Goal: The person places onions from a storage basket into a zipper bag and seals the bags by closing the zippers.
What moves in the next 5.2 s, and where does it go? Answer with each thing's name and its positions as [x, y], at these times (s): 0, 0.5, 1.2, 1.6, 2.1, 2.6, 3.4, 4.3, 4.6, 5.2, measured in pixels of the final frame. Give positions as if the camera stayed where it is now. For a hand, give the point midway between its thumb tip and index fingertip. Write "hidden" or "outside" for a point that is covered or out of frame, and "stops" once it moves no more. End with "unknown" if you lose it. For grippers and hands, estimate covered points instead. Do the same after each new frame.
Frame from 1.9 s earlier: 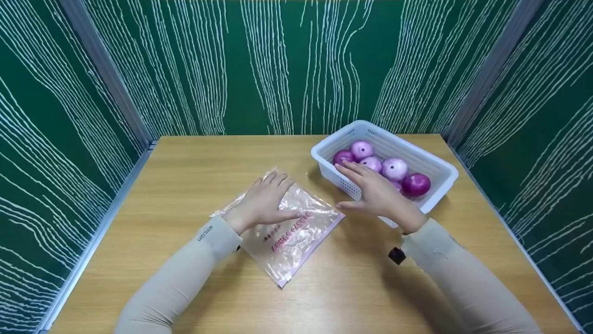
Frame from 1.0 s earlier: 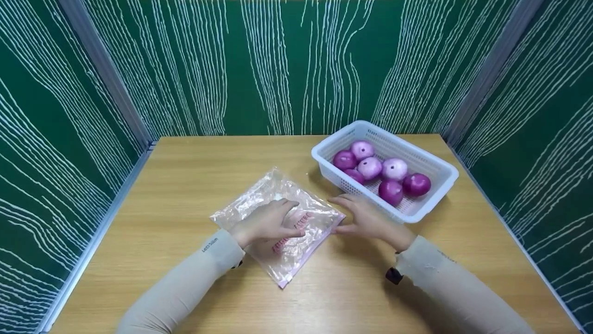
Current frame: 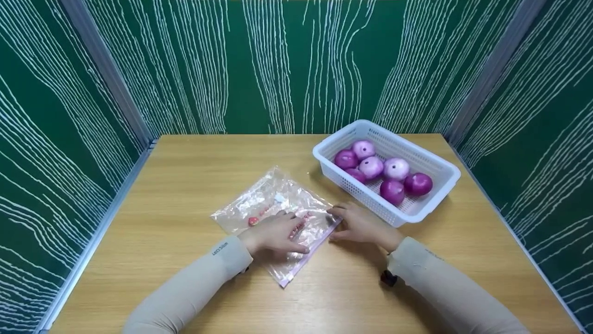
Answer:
clear zipper bag with pink zip: [278, 224] [277, 223] [276, 222] [273, 214] [272, 213] [270, 208] [269, 204] [272, 201] [276, 196] [278, 198]
left hand: [319, 233] [319, 241] [318, 244] [321, 235] [314, 232] [307, 220] [308, 212] [307, 200] [301, 194] [301, 196]
right hand: [340, 223] [338, 224] [339, 223] [337, 220] [333, 214] [334, 196] [329, 203] [322, 214] [327, 217] [331, 218]

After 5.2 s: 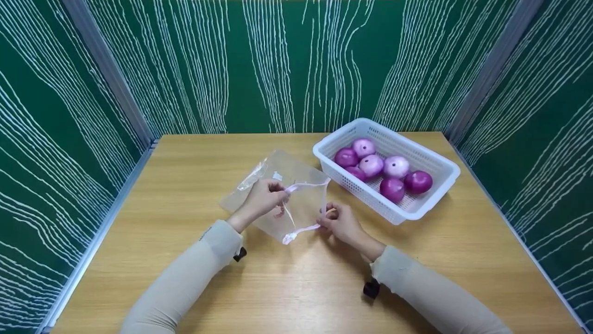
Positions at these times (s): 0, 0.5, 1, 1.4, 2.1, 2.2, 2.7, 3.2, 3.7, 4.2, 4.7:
right hand: [331, 216] [327, 219] [328, 220] [326, 218] [338, 203] [340, 200] [350, 187] [363, 178] [381, 174] [394, 175] [399, 176]

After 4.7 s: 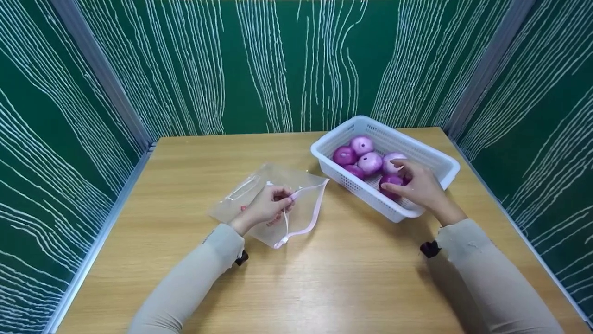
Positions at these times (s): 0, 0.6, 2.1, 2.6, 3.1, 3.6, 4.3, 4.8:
dark purple onion: [391, 186] [391, 186] [389, 186] [388, 181] [390, 174] [391, 169] [383, 167] [372, 169]
right hand: [398, 174] [397, 177] [395, 185] [394, 179] [397, 172] [397, 167] [388, 162] [379, 166]

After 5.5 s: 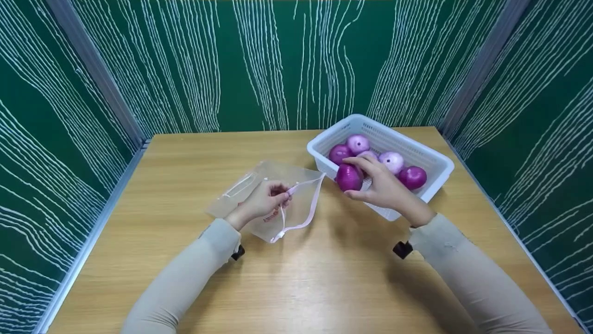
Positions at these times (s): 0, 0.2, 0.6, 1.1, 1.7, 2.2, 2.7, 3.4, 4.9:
dark purple onion: [349, 178] [346, 181] [341, 186] [332, 196] [318, 203] [310, 206] [308, 206] [302, 205] [291, 209]
right hand: [356, 175] [352, 178] [347, 184] [337, 194] [326, 201] [319, 205] [316, 205] [311, 204] [323, 183]

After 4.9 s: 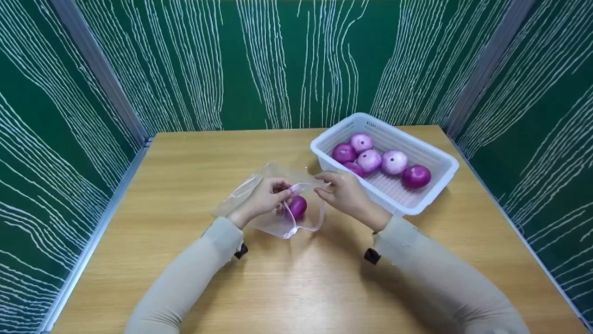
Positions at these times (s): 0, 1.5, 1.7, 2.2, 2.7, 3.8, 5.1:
dark purple onion: [354, 170] [354, 170] [354, 170] [354, 170] [354, 170] [355, 169] [351, 154]
right hand: [327, 182] [363, 146] [364, 148] [365, 155] [364, 163] [366, 170] [360, 151]

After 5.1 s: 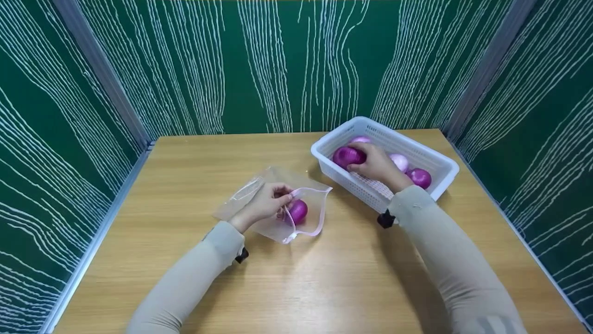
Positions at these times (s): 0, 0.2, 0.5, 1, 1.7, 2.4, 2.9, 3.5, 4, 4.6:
dark purple onion: [351, 158] [350, 157] [348, 157] [344, 161] [341, 170] [335, 185] [327, 198] [321, 216] [316, 218] [305, 217]
right hand: [360, 154] [359, 153] [355, 153] [351, 158] [350, 168] [343, 183] [334, 197] [325, 214] [322, 217] [316, 217]

